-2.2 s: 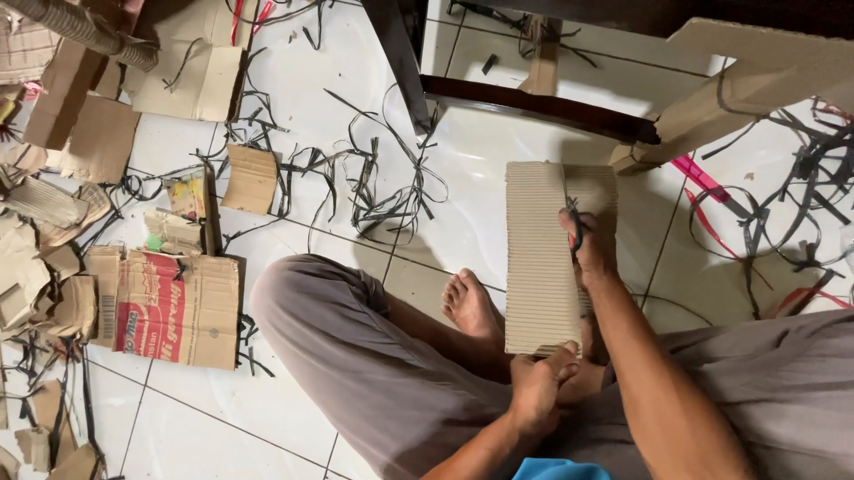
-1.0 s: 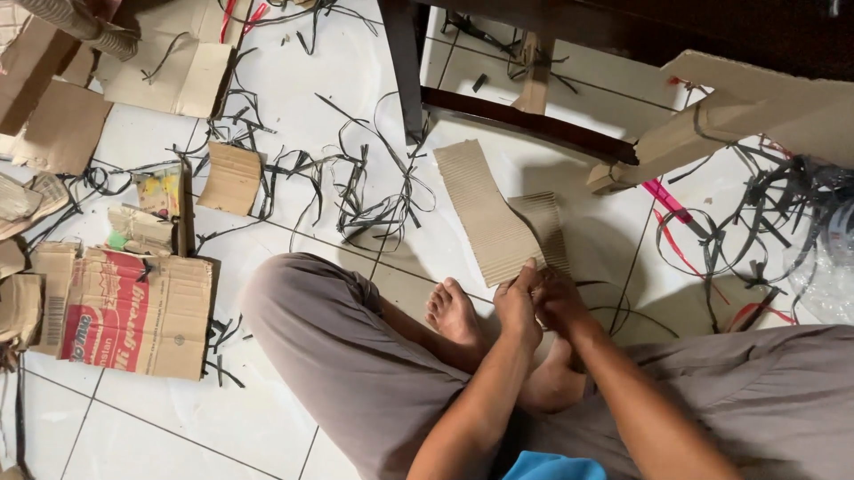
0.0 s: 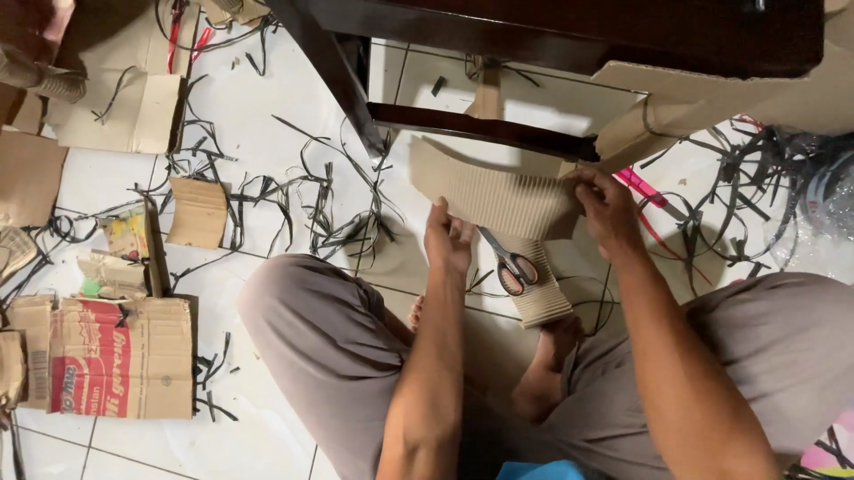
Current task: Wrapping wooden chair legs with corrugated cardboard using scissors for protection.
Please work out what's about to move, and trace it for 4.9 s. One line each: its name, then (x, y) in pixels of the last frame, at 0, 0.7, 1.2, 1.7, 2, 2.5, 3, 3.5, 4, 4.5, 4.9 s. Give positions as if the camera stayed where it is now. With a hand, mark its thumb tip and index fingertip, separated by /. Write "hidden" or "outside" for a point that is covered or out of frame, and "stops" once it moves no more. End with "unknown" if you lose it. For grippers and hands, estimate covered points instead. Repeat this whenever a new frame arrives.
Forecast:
long corrugated cardboard strip: (496, 197) (484, 140) (486, 136) (484, 136) (483, 137) (490, 137) (486, 133) (480, 137) (486, 141) (480, 139) (477, 134)
left hand: (443, 199)/(444, 200) (419, 146)/(425, 146) (414, 78)/(407, 115) (415, 77)/(404, 129) (414, 79)/(402, 137) (410, 81)/(416, 129) (405, 109)/(400, 132) (367, 126)/(374, 130) (420, 157)/(399, 152) (437, 171)/(426, 103) (411, 130)/(410, 127)
right hand: (580, 185)/(572, 177) (575, 163)/(587, 160) (586, 156)/(588, 162) (507, 172)/(513, 133) (494, 175)/(501, 128) (501, 164)/(514, 115) (510, 157)/(519, 112) (509, 162)/(515, 113) (507, 160)/(513, 118) stops

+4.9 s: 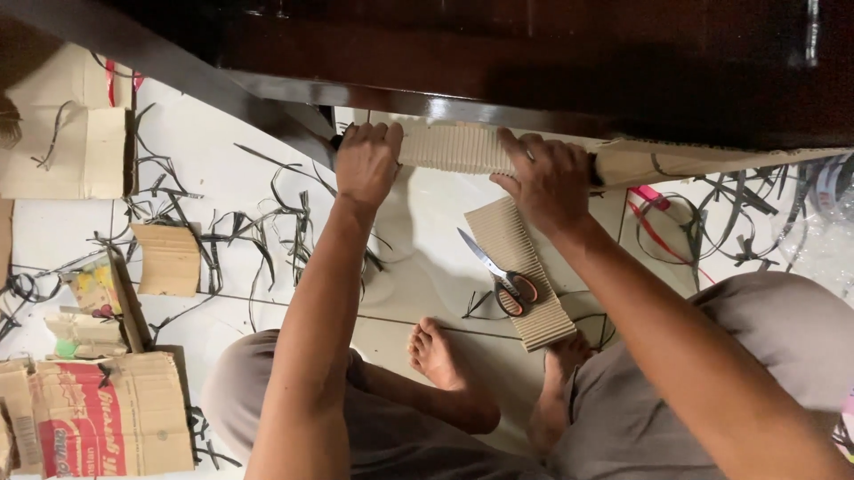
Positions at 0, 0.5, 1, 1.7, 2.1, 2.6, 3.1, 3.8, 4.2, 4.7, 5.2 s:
long corrugated cardboard strip: (467, 148) (467, 157) (462, 162) (458, 159) (487, 170) (489, 210) (491, 211) (487, 211) (481, 219) (497, 207) (506, 214)
left hand: (393, 145)/(391, 144) (437, 191)/(437, 132) (436, 178)/(431, 156) (427, 166)/(426, 164) (442, 180)/(444, 178) (450, 228)/(441, 226) (419, 227)/(416, 231) (449, 236)/(430, 219) (462, 228)/(443, 225) (471, 236)/(452, 191) (586, 283)/(567, 247)
right hand: (498, 174)/(505, 134) (518, 167)/(514, 154) (477, 184)/(494, 145) (475, 177)/(489, 158) (535, 185)/(542, 170) (547, 204)/(556, 198) (551, 192)/(562, 195) (524, 208)/(530, 219) (523, 203)/(525, 221) (535, 253)/(547, 210) (547, 403)/(538, 394)

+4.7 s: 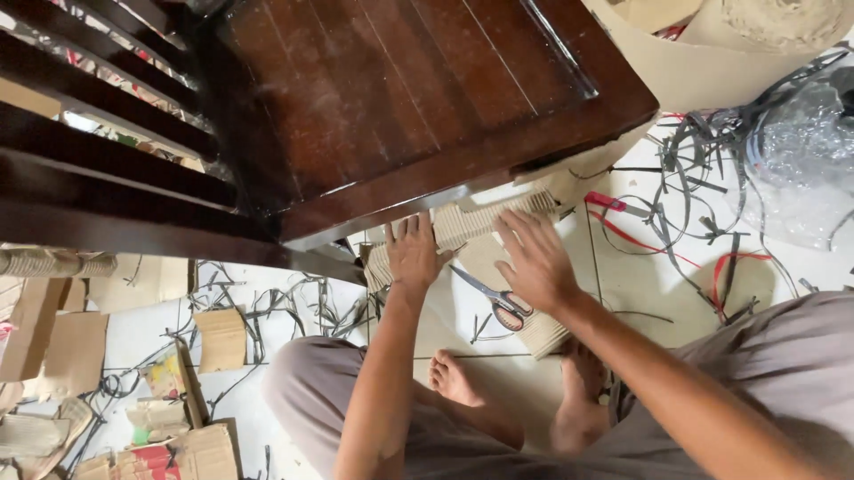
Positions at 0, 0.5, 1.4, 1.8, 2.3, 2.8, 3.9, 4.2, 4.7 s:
black plastic string: hidden hidden (552, 302) (559, 303) (632, 326) (526, 295) (503, 295) (500, 292) (521, 255)
left hand: (449, 256)/(425, 218) (551, 280)/(531, 251) (554, 319)/(551, 325) (519, 311)/(521, 318) (558, 336)/(554, 322) (479, 273)/(497, 273) (499, 284)/(493, 279) (494, 267)/(491, 257) (521, 219)/(504, 193)
right hand: (497, 260)/(494, 220) (506, 385)/(498, 379) (556, 284)/(560, 281) (573, 309)/(577, 301) (660, 232)/(643, 244) (556, 307)/(546, 313) (511, 286)/(511, 276) (501, 287)/(499, 277) (530, 255)/(525, 254)

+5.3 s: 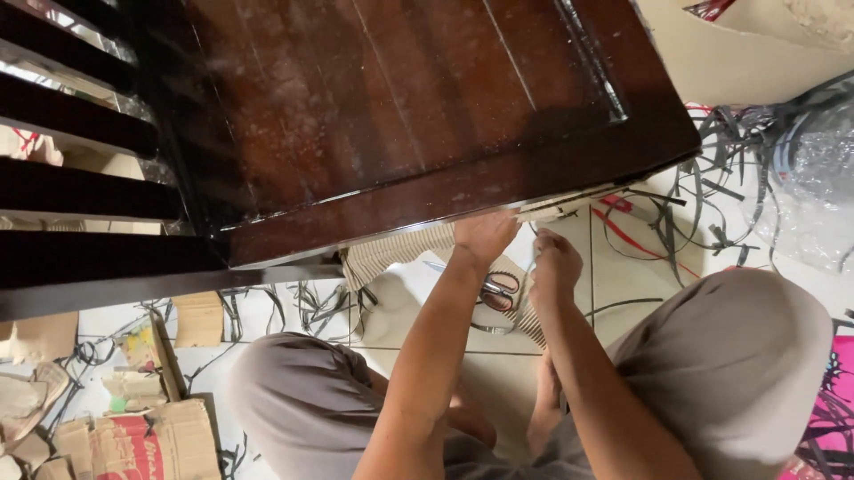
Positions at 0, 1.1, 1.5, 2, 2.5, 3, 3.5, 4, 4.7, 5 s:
black plastic string: (528, 267) (512, 267) (514, 263) (523, 257) (528, 241) (528, 241) (529, 243) (531, 246) (535, 215) (542, 225)
left hand: (518, 213)/(504, 226) (517, 210)/(517, 217) (512, 205)/(520, 198) (526, 196)/(501, 216) (525, 213)/(522, 209) (536, 208)/(530, 204) (539, 215)/(534, 209) (543, 224)/(539, 219) (531, 217)/(531, 200) (528, 220)/(536, 205)
right hand: (543, 235)/(537, 232) (539, 204)/(540, 220) (538, 199)/(538, 218) (526, 232)/(526, 239) (522, 227)/(531, 227) (531, 219)/(537, 216) (527, 221)/(533, 218) (546, 222)/(534, 219) (541, 206)/(537, 213) (544, 204)/(536, 207)

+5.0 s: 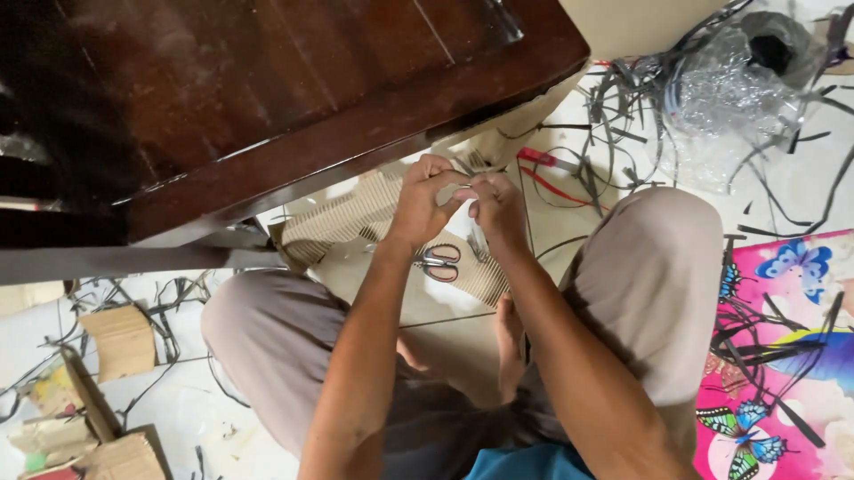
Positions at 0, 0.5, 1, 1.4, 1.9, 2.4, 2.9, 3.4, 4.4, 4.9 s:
black plastic string: (476, 200) (472, 202) (451, 201) (442, 202) (455, 215) (470, 222) (471, 211) (462, 198) (462, 200) (464, 180)
left hand: (463, 197)/(468, 182) (467, 188)/(465, 182) (458, 186)/(451, 185) (460, 183)/(454, 182) (469, 204)/(465, 198) (468, 207)/(467, 199) (452, 181)/(456, 175) (456, 180)/(453, 179) (457, 180)/(459, 176) (451, 174)/(460, 171)
right hand: (474, 178)/(468, 183) (476, 185)/(474, 189) (464, 195)/(465, 186) (458, 198)/(462, 192) (473, 188)/(474, 184) (462, 179)/(463, 181) (468, 196)/(470, 187) (462, 198)/(463, 210) (462, 184)/(462, 178) (463, 183)/(462, 179)

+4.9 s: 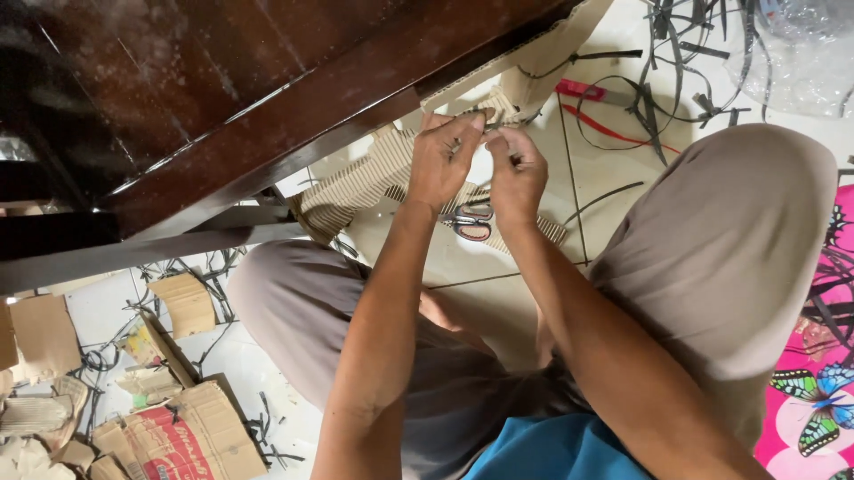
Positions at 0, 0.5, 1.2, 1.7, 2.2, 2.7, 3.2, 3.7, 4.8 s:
black plastic string: (494, 131) (504, 135) (491, 133) (490, 133) (485, 133) (492, 137) (490, 147) (485, 142) (485, 158)
left hand: (478, 124)/(489, 120) (488, 135)/(508, 126) (488, 133)/(498, 126) (484, 131)/(492, 125) (478, 133)/(487, 129) (484, 129)/(493, 125) (482, 128)/(486, 124) (483, 118)/(483, 118) (494, 126)/(497, 131)
right hand: (493, 134)/(491, 130) (504, 136)/(496, 144) (493, 132)/(502, 128) (495, 134)/(492, 131) (494, 149)/(487, 137) (496, 145)/(493, 136) (505, 139)/(506, 135) (490, 159)/(486, 159) (492, 174)/(483, 156)

